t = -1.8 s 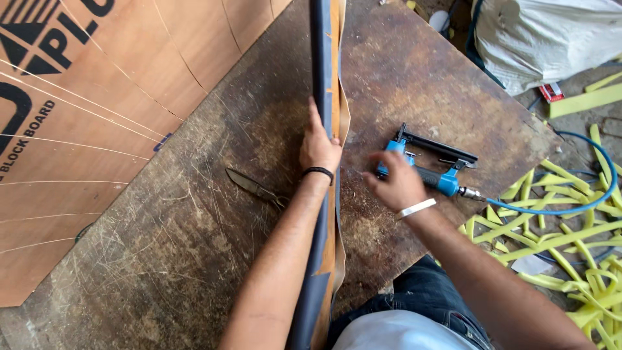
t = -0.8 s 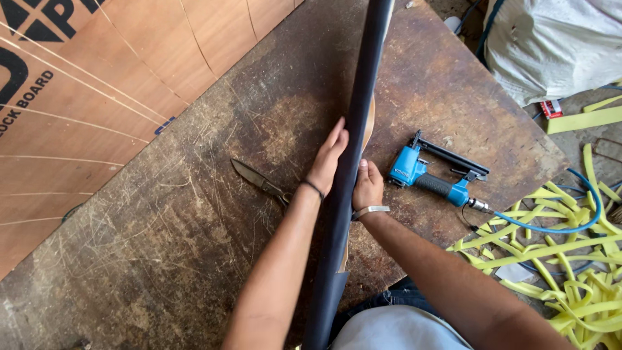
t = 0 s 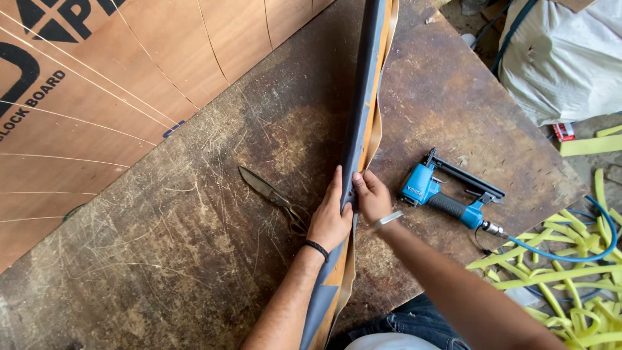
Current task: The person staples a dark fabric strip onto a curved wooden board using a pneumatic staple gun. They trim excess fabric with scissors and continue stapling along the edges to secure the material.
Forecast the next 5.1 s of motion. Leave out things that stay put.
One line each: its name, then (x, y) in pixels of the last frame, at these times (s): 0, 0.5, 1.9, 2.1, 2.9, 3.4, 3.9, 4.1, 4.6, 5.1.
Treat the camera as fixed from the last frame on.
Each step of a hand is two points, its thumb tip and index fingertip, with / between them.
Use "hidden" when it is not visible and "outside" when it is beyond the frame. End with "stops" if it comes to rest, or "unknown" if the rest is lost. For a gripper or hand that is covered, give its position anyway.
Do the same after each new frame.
curved wooden board with dark fabric: (354, 170) (346, 177) (346, 182) (345, 184) (364, 172) (364, 169) (349, 182) (347, 186) (343, 189) (345, 181)
blue pneumatic staple gun: (442, 191) (433, 184) (401, 194) (434, 198) (442, 189) (442, 189) (442, 189) (437, 190) stops
left hand: (350, 205)/(336, 164) (342, 202)/(329, 162) (337, 206)/(326, 160) (344, 182)/(330, 138) (352, 169)/(348, 148) (365, 218)/(355, 183) (346, 211)/(332, 166) (342, 210)/(328, 166) (343, 212)/(324, 159) (341, 197)/(327, 164)
right hand: (358, 175)/(357, 184) (416, 201)/(430, 166) (389, 211)/(402, 195) (393, 217)/(409, 187) (378, 170)/(365, 177) (377, 172)/(370, 185) (358, 180)/(359, 186) (412, 207)/(434, 176) (378, 193)/(384, 178) (364, 154)/(352, 161)

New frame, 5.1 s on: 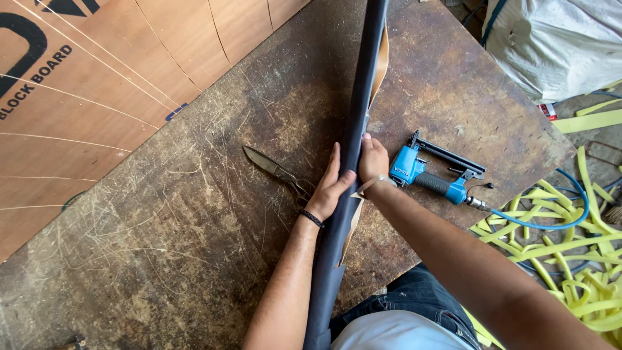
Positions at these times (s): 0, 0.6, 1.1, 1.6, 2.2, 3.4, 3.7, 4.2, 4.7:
curved wooden board with dark fabric: (352, 160) (352, 149) (364, 126) (351, 141) (351, 153) (357, 141) (357, 138) (360, 138) (355, 140)
blue pneumatic staple gun: (431, 170) (431, 170) (431, 170) (431, 168) (392, 145) (427, 176) stops
left hand: (350, 172)/(334, 143) (334, 135)/(341, 117) (370, 141)/(353, 108) (346, 170)/(329, 124) (343, 173)/(329, 125) (366, 146)/(352, 99) (376, 146)/(352, 103) (365, 144)/(347, 116) (355, 198)/(338, 159)
right hand: (370, 134)/(357, 142) (368, 132)/(361, 140) (374, 137)/(364, 146) (397, 188)/(423, 156) (385, 156)/(387, 151) (365, 171)/(357, 181) (363, 170)/(361, 176) (368, 147)/(357, 152) (371, 148)/(362, 157)

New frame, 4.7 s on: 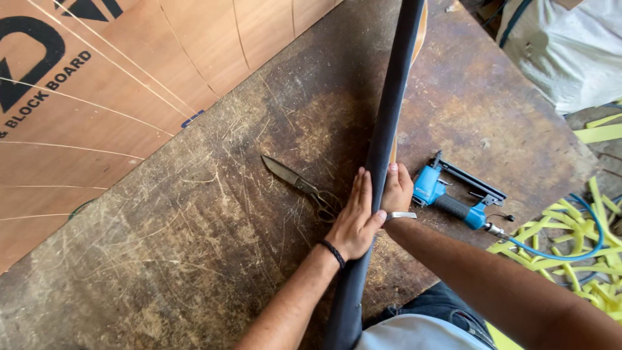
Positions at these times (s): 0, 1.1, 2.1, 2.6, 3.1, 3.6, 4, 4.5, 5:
curved wooden board with dark fabric: (381, 151) (381, 163) (390, 153) (392, 143) (389, 137) (394, 136) (410, 140) (417, 131) (413, 129)
blue pneumatic staple gun: (451, 192) (426, 177) (462, 192) (451, 197) (451, 197) (451, 197) (471, 194) (453, 180) (439, 196)
left hand: (383, 209)/(364, 169) (372, 188)/(360, 137) (370, 206)/(367, 170) (401, 180)/(371, 140) (376, 225)/(366, 188) (390, 204)/(368, 165) (385, 203)/(375, 154) (384, 203)/(374, 152) (386, 210)/(371, 147)
right hand: (395, 159)/(385, 168) (425, 193)/(427, 185) (433, 210)/(450, 179) (390, 199)/(375, 207) (401, 184)/(383, 193) (395, 173)/(380, 179) (439, 215)/(459, 177) (430, 196)/(430, 187) (424, 214)/(421, 199)

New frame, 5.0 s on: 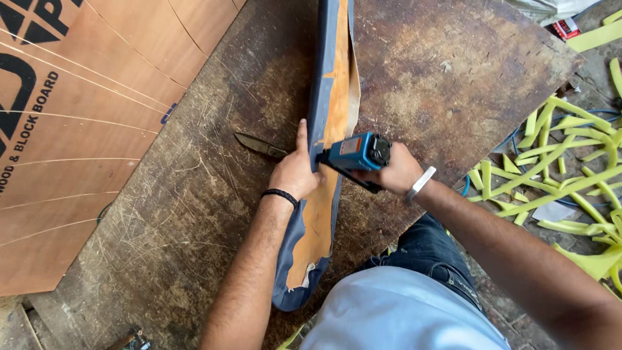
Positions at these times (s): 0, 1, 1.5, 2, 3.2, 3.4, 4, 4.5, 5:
curved wooden board with dark fabric: (334, 92) (303, 128) (300, 149) (317, 128) (318, 129) (320, 130) (319, 135) (325, 129) (318, 139)
blue pneumatic staple gun: (356, 157) (395, 157) (395, 157) (395, 157) (337, 207) (337, 213) (333, 261) (331, 255) (325, 277)
left hand: (323, 178)/(297, 118) (300, 262)/(288, 209) (266, 256)/(273, 218) (310, 232)/(289, 194) (298, 235)/(278, 188) (299, 235)/(278, 188) (278, 253)/(279, 217) (295, 264)/(280, 215) (261, 237)/(284, 216)
right hand: (356, 177)/(356, 162) (306, 243)/(301, 240) (321, 206)/(316, 213) (330, 190)/(329, 199) (338, 227)/(340, 208) (340, 233)/(345, 216) (348, 278)/(346, 260) (336, 273)/(339, 259) (341, 293)/(338, 275)

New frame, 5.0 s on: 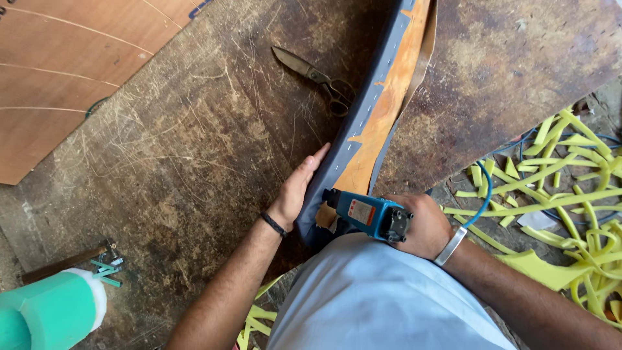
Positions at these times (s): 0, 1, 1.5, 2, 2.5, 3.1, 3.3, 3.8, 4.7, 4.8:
curved wooden board with dark fabric: (399, 63) (413, 62) (358, 96) (358, 96) (358, 96) (358, 96) (358, 96) (358, 96) (400, 79) (402, 73)
blue pneumatic staple gun: (369, 215) (369, 185) (330, 170) (303, 170) (309, 215) (269, 222) (255, 220) (262, 225) (238, 201) (242, 198)
strip of staples: hidden hidden hidden hidden hidden (179, 182) (204, 194) hidden hidden hidden
left hand: (308, 159)/(328, 148) (278, 184)/(266, 175) (320, 202)/(279, 159) (167, 244)/(168, 242) (136, 255)/(136, 260) (180, 192)/(181, 189) (201, 201)/(200, 194) (220, 251)/(219, 207) (256, 198)/(253, 190) (273, 208)/(268, 197)
right hand: (383, 234)/(381, 217) (368, 206)/(371, 179) (328, 182)/(320, 168) (331, 166)/(322, 168) (332, 220)/(324, 212) (294, 211)/(287, 199) (289, 208)/(277, 196) (305, 201)/(286, 193) (269, 200)/(281, 200) (271, 201)/(282, 202)

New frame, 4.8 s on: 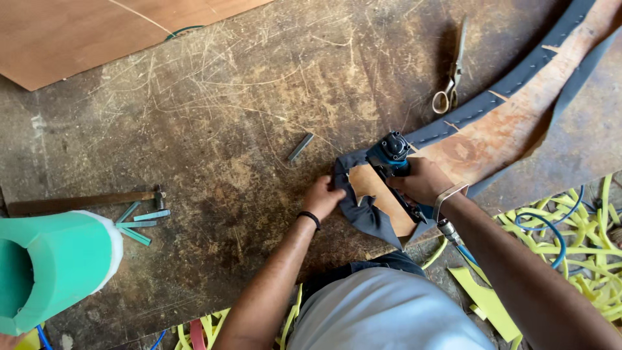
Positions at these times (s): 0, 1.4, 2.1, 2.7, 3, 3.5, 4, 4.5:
curved wooden board with dark fabric: (520, 107) (525, 108) (556, 86) (561, 82) (583, 80) (567, 95) outside (544, 43)
blue pneumatic staple gun: (397, 165) (490, 164) outside outside outside stops
left hand: (341, 190)/(332, 178) (350, 194)/(340, 183) (322, 186)/(309, 186) (321, 182)/(310, 188) (315, 178)/(305, 190) (287, 148)/(263, 148) (538, 141)/(506, 109) (612, 78)/(580, 46)
right hand: (389, 179)/(398, 183) (470, 175)/(479, 177) (572, 146)/(599, 119) (586, 135)/(604, 118) (502, 106)/(507, 69) (491, 112)/(506, 99) outside outside

